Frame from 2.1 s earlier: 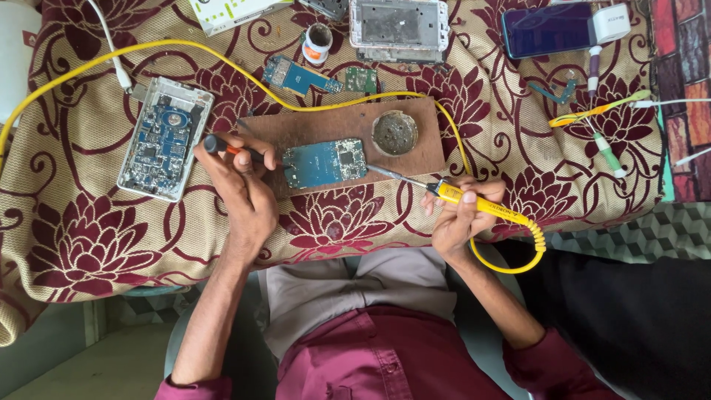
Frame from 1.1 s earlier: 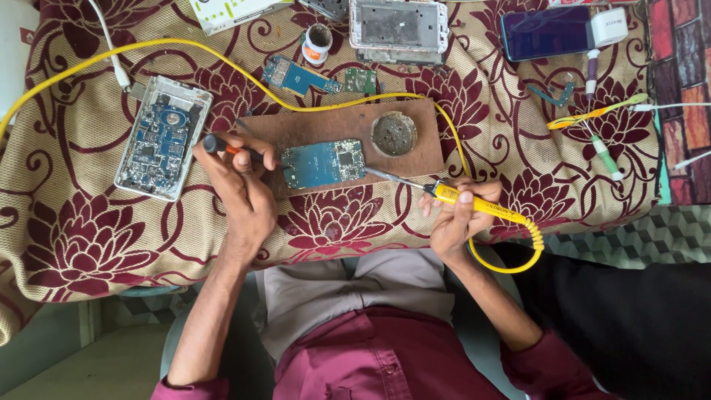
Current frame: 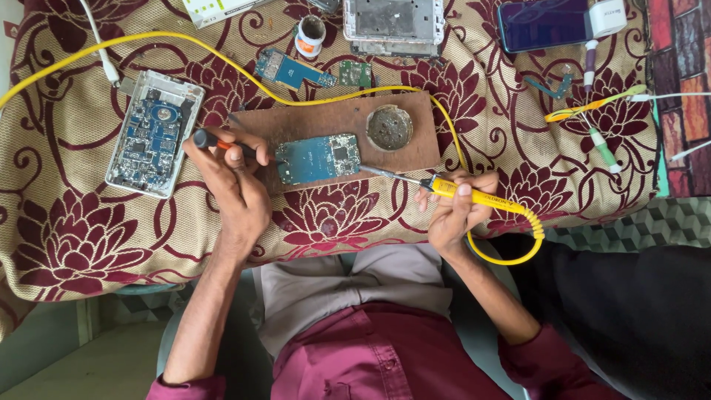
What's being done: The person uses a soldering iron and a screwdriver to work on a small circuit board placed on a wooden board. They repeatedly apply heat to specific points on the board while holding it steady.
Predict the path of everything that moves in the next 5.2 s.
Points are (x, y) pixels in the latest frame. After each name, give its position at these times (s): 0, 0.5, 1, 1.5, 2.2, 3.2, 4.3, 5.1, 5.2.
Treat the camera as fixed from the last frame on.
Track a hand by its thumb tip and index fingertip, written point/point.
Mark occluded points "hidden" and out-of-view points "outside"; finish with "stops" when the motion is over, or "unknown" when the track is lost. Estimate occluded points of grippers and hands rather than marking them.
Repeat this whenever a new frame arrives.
yellow soldering iron: (446, 188) (445, 186) (444, 182) (484, 169) (464, 154) (491, 131) (471, 136) (446, 176) (443, 174)
black and orange screwdriver: (226, 146) (225, 148) (226, 145) (237, 163) (227, 152) stops
round metal flux tin: (389, 128) (389, 128) (389, 128) (389, 128) (389, 128) (407, 125) (400, 122) (404, 118) (404, 118)
left hand: (232, 147)/(231, 138) (231, 147)/(232, 139) (229, 147)/(232, 140) (240, 159)/(242, 152) (230, 153)/(236, 145) stops
right hand: (462, 185)/(460, 186) (462, 185)/(460, 187) (459, 181)/(459, 186) (500, 170)/(499, 171) (483, 146)/(481, 160) (511, 117)/(506, 133) (489, 117)/(490, 133) (468, 167)/(457, 173) (463, 165)/(454, 171)

